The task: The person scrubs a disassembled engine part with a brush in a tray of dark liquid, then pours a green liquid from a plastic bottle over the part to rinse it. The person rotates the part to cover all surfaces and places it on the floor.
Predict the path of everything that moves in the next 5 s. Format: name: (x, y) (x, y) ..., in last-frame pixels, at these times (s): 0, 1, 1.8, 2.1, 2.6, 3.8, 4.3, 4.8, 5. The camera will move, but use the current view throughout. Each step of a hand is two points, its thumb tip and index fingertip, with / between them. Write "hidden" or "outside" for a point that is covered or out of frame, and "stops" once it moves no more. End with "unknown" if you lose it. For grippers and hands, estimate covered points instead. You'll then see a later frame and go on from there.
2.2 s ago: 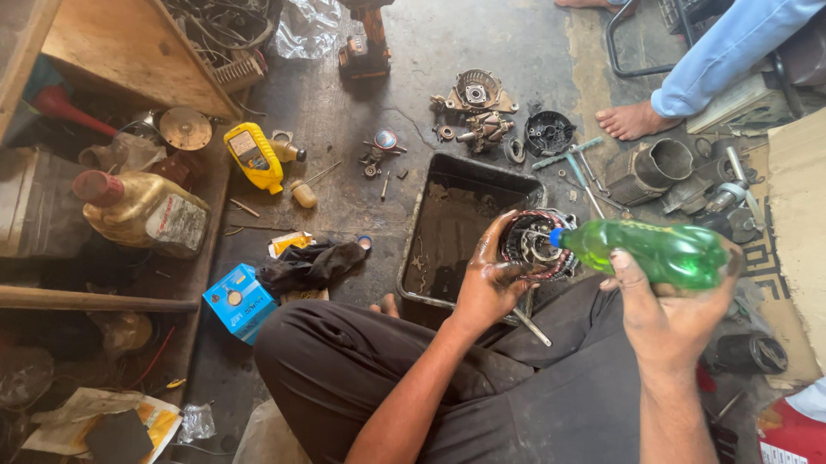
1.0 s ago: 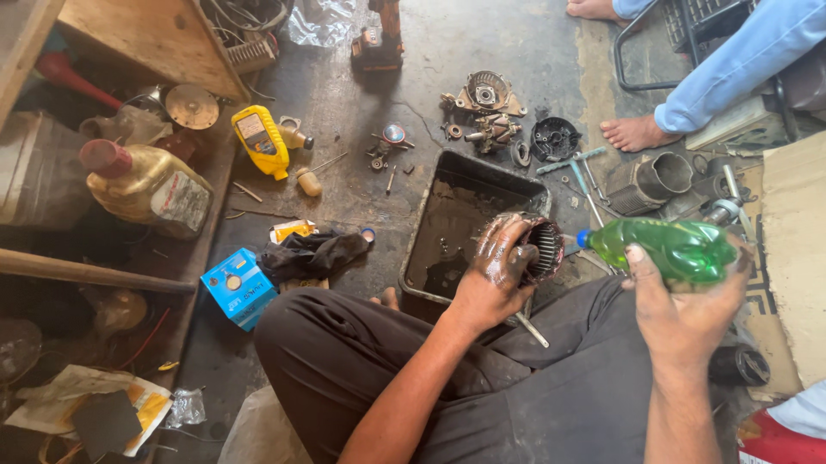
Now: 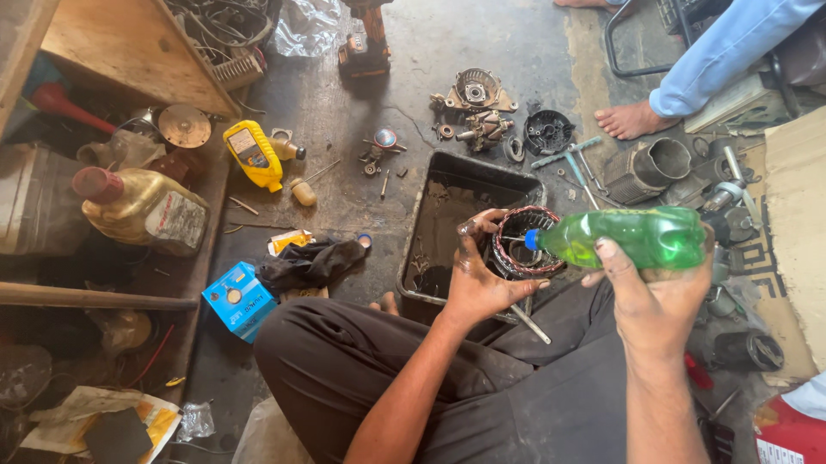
green plastic bottle with blue cap: (622, 238) (650, 254) (653, 243) (638, 248) (637, 251) (626, 252) (630, 256) (623, 254) (613, 253)
left hand: (549, 282)/(490, 220) (538, 266)/(481, 214) (548, 286)/(502, 219) (550, 289)/(503, 220) (553, 294)/(514, 232) (541, 281)/(518, 241) (541, 279)/(522, 255) (543, 283)/(498, 244) (546, 283)/(501, 234)
right hand: (606, 244)/(651, 219) (631, 259)/(683, 236) (626, 245)/(686, 225) (609, 256)/(667, 233) (608, 256)/(663, 232) (595, 258)/(649, 233) (600, 264)/(655, 242) (591, 262)/(647, 235) (584, 262)/(638, 233)

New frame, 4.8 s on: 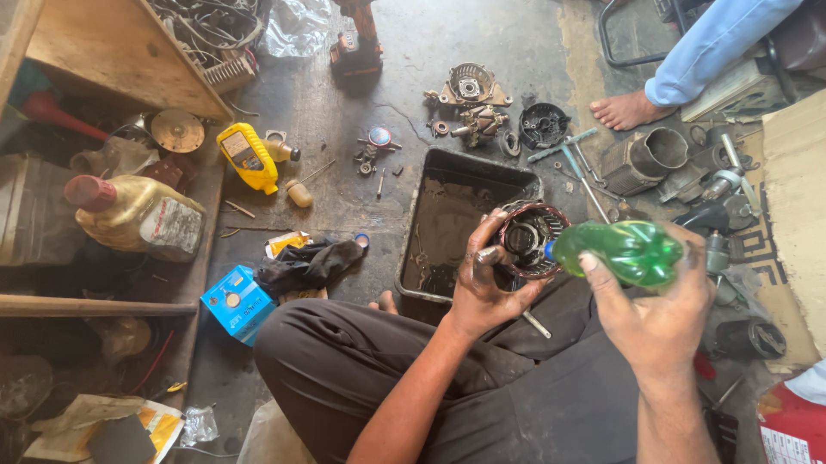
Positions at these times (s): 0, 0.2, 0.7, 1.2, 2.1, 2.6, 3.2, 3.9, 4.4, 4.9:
green plastic bottle with blue cap: (617, 251) (608, 251) (626, 248) (614, 228) (606, 226) (625, 224) (614, 242) (602, 236) (603, 237) (631, 224)
alternator housing with copper stator windings: (529, 238) (530, 237) (538, 244) (524, 232) (517, 245) (518, 242) (521, 237) (515, 232) (504, 228) (509, 232)
left hand: (540, 282)/(493, 245) (542, 282)/(495, 235) (550, 289)/(496, 239) (540, 270)/(490, 228) (527, 266)/(489, 222) (524, 274)/(513, 240) (529, 271)/(506, 244) (538, 262)/(480, 219) (522, 248)/(466, 221) (485, 230)/(472, 221)
right hand: (586, 261)/(640, 232) (579, 260)/(631, 230) (597, 257)/(654, 224) (593, 239)/(644, 211) (589, 231)/(632, 204) (604, 233)/(653, 212) (596, 249)/(639, 216) (586, 238)/(628, 213) (590, 241)/(639, 213) (610, 225)/(647, 206)

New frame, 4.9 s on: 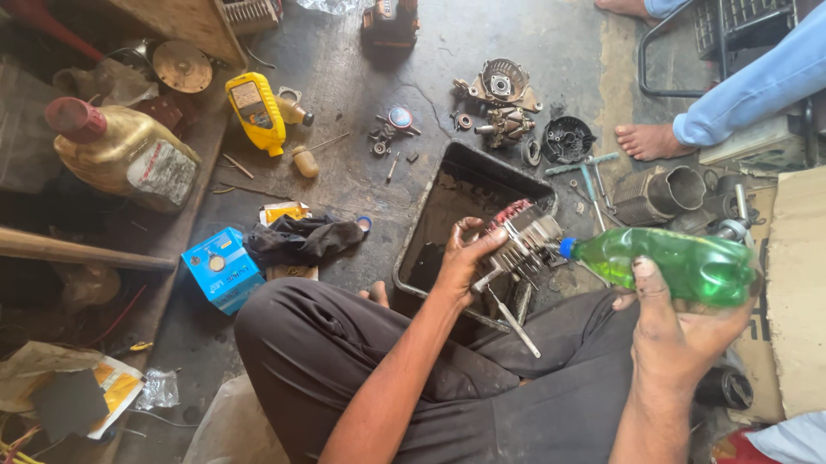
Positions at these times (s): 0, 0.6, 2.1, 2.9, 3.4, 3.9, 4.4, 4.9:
green plastic bottle with blue cap: (663, 264) (652, 238) (622, 253) (655, 265) (624, 275) (667, 274) (672, 278) (663, 281)
alternator housing with copper stator windings: (521, 241) (512, 242) (511, 250) (514, 255) (512, 256) (532, 252) (537, 262) (532, 261)
left hand: (498, 235)/(484, 223) (489, 223)/(506, 234) (475, 221)/(504, 227) (479, 224)/(507, 232) (477, 224)/(507, 235) (512, 239)/(527, 236) (528, 259)/(533, 242) (528, 259)/(529, 235)
right hand: (642, 261)/(684, 249) (632, 239)/(688, 223) (605, 256)/(656, 236) (634, 267)/(693, 251) (604, 279)/(656, 255) (654, 272)/(687, 260) (668, 279)/(682, 266) (657, 281)/(675, 271)

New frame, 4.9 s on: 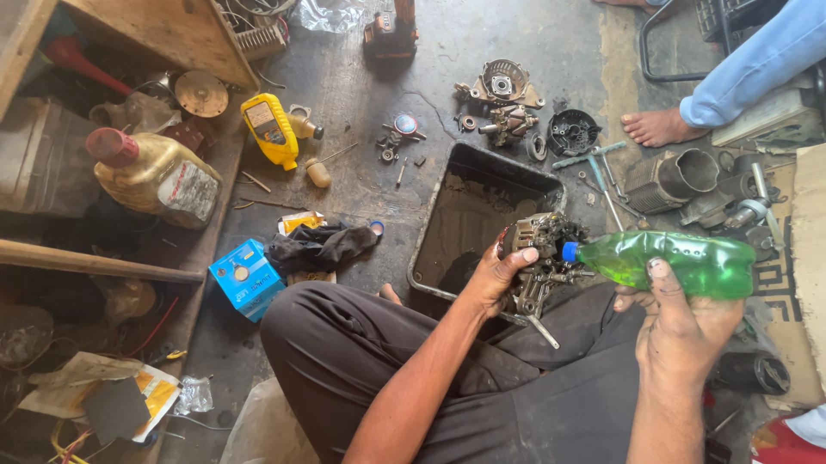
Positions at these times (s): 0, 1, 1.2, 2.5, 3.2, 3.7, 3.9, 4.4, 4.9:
green plastic bottle with blue cap: (665, 262) (681, 268) (681, 269) (593, 259) (623, 266) (632, 260) (629, 261) (642, 262) (642, 263)
alternator housing with copper stator windings: (539, 255) (541, 254) (543, 252) (541, 276) (570, 288) stops
left hand: (535, 254)/(535, 231) (524, 244)/(533, 235) (521, 240)/(531, 233) (511, 237)/(525, 236) (561, 274)/(558, 254) (540, 280)/(554, 247) (549, 273)/(551, 250) (541, 270)/(556, 249) (537, 282)/(554, 249)
right hand: (658, 263)/(676, 252) (675, 270)/(687, 260) (675, 271)/(688, 258) (618, 261)/(601, 249) (650, 273)/(627, 258) (661, 267)/(633, 252) (660, 264)/(631, 251) (668, 265)/(638, 251) (673, 264)/(639, 249)

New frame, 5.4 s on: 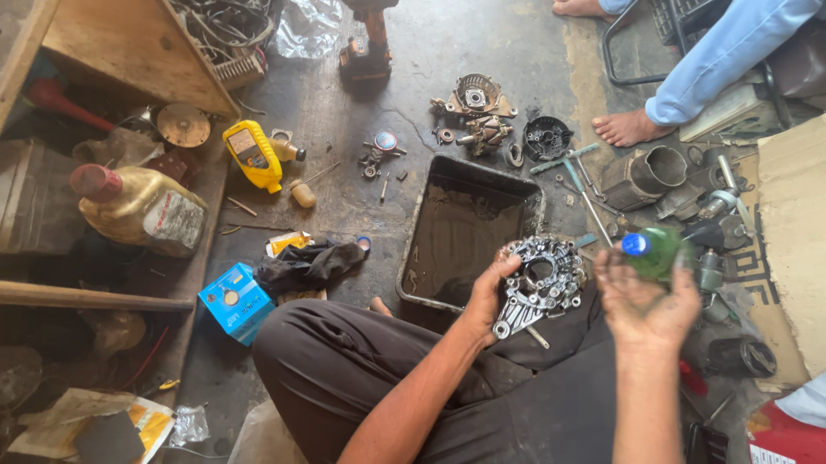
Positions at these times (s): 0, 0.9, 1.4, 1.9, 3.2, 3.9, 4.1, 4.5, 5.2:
green plastic bottle with blue cap: (658, 254) (614, 256) (632, 242) (631, 241) (632, 242) (642, 245) (630, 251) (641, 244) (640, 247)
alternator housing with copper stator windings: (541, 276) (525, 264) (521, 253) (523, 252) (515, 251) (521, 273) (521, 271) (517, 284) (509, 254)
left hand: (518, 260)/(536, 246) (503, 246)/(516, 229) (500, 246)/(511, 223) (516, 252)/(502, 218) (536, 268)/(508, 232) (512, 239)/(494, 241) (508, 235)/(495, 232) (513, 241)/(486, 234) (485, 233)/(476, 225)
right hand: (681, 257)/(652, 246) (602, 261)/(666, 234) (644, 246)/(647, 231) (616, 251)/(690, 224) (618, 249)/(688, 218) (625, 253)/(694, 225) (621, 258)/(691, 224) (623, 252)/(688, 226) (622, 255)/(688, 231)

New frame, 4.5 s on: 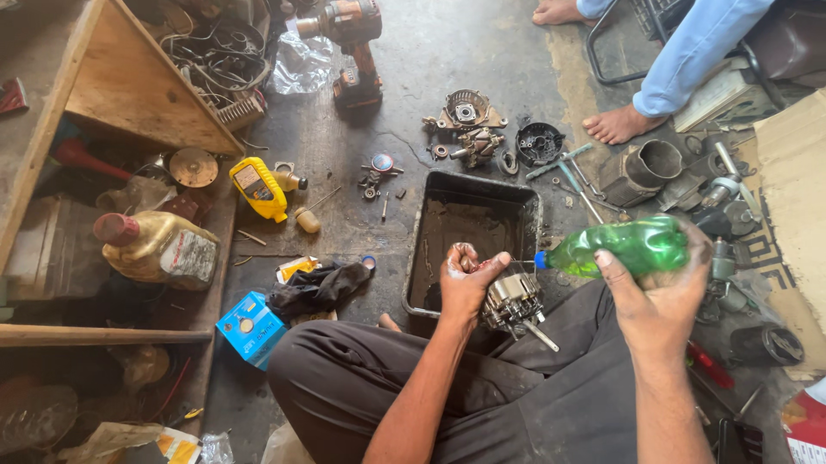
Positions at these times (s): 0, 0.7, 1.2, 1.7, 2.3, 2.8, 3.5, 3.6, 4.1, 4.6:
green plastic bottle with blue cap: (618, 249) (618, 252) (608, 264) (620, 262) (627, 264) (625, 265) (625, 268) (624, 267) (607, 269) (604, 262)
alternator housing with copper stator windings: (511, 299) (503, 269) (496, 272) (499, 271) (504, 273) (504, 271) (504, 272) (504, 272) (491, 277) (505, 284)
left hand: (502, 256)/(476, 252) (477, 251)/(468, 244) (497, 266)/(473, 246) (507, 270)/(481, 247) (502, 270)/(482, 246) (503, 272)/(483, 246) (502, 273)/(479, 245) (504, 273)/(480, 246) (502, 271)/(476, 249) (485, 259)/(485, 252)
right hand: (601, 258)/(660, 226) (602, 261)/(662, 232) (599, 270)/(655, 242) (610, 269)/(665, 248) (632, 271)/(660, 253) (630, 272)/(658, 254) (627, 273)/(658, 256) (624, 273)/(654, 257) (597, 272)/(663, 249) (593, 268)/(655, 245)

